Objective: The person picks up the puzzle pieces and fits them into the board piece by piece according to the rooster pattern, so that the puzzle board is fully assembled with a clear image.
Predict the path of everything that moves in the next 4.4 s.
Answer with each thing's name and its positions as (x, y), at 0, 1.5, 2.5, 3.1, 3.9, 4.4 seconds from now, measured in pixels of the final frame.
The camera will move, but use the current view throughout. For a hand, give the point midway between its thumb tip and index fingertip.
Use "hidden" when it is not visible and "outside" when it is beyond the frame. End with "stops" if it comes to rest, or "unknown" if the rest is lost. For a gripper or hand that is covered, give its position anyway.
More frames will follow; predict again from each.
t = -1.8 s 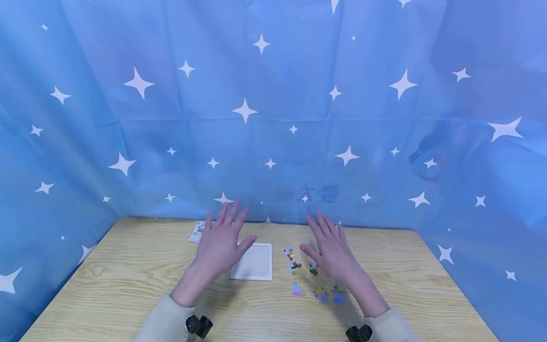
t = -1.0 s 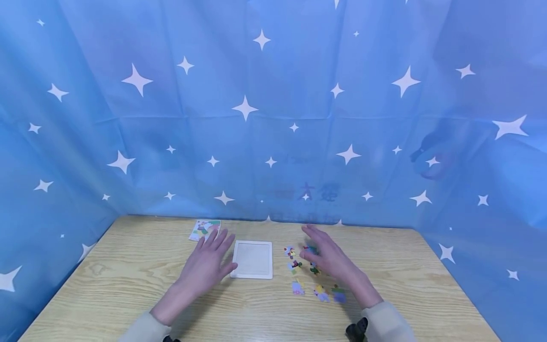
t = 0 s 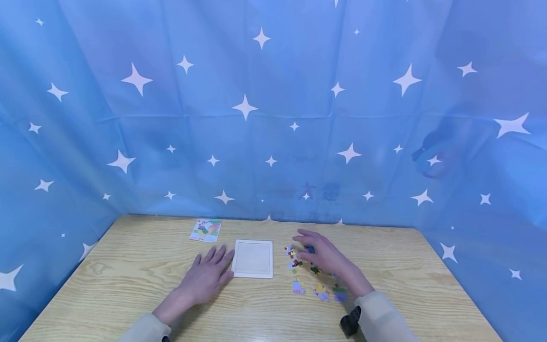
pale blue corner puzzle piece with rooster head: (291, 251) (290, 250) (271, 245) (248, 248) stops
right hand: (301, 247) (296, 253) (279, 242) (256, 245) stops

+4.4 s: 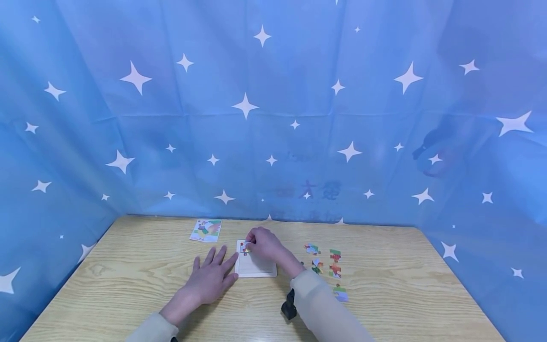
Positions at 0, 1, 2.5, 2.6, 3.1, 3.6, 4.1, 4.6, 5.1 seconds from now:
right hand: (254, 246) (252, 242) (253, 249) (253, 249) (252, 249) (286, 239) (325, 244) (321, 250) (321, 250)

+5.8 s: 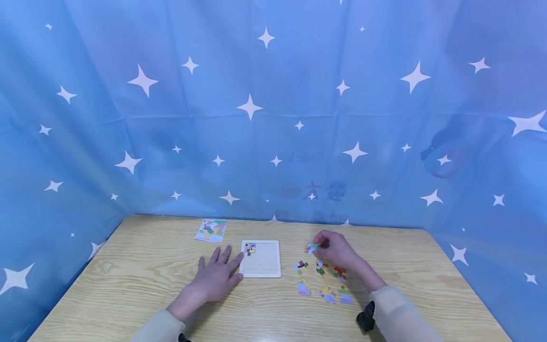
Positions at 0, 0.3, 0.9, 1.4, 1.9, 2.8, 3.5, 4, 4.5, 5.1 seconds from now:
blue and green edge puzzle piece: (313, 248) (304, 244) (265, 247) (259, 247) stops
right hand: (321, 249) (314, 245) (276, 243) (270, 245) (269, 246) stops

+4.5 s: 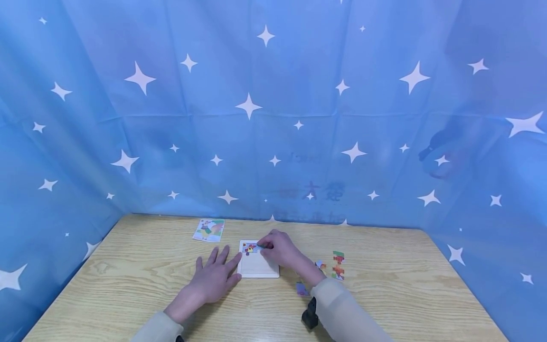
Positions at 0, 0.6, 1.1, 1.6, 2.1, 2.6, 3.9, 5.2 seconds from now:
green and red corner puzzle piece: (338, 256) (338, 256) (338, 256) (338, 256) (338, 256) (339, 256) (310, 247) (270, 247)
right hand: (266, 249) (264, 249) (268, 247) (320, 243) (346, 253) (345, 257) (319, 246) (277, 244)

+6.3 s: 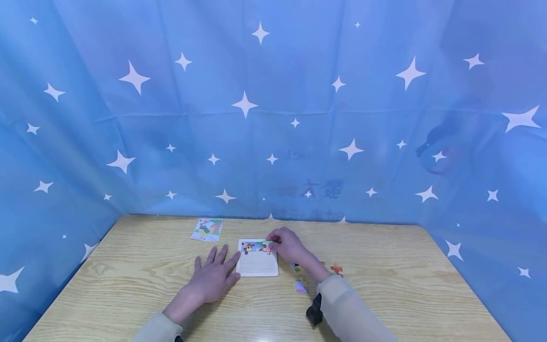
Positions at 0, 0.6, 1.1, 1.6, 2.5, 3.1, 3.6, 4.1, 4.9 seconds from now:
right hand: (275, 244) (276, 244) (276, 245) (275, 242) (274, 247) (274, 247) (274, 248) (287, 241) (304, 264)

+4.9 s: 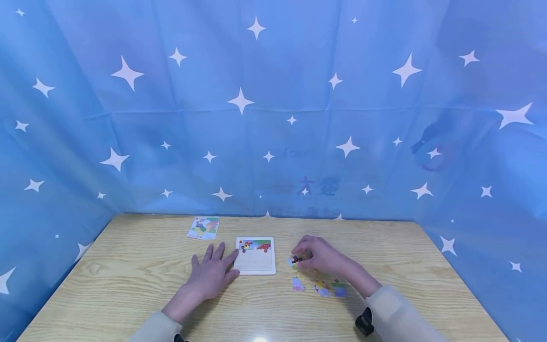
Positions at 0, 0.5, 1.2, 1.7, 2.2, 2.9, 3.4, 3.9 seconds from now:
multicolored edge puzzle piece with rooster chest: (295, 261) (295, 262) (297, 259) (293, 254) (278, 250) (257, 251) (247, 251) (244, 252)
right hand: (301, 261) (301, 261) (305, 260) (301, 254) (286, 248) (268, 249) (257, 251) (253, 252)

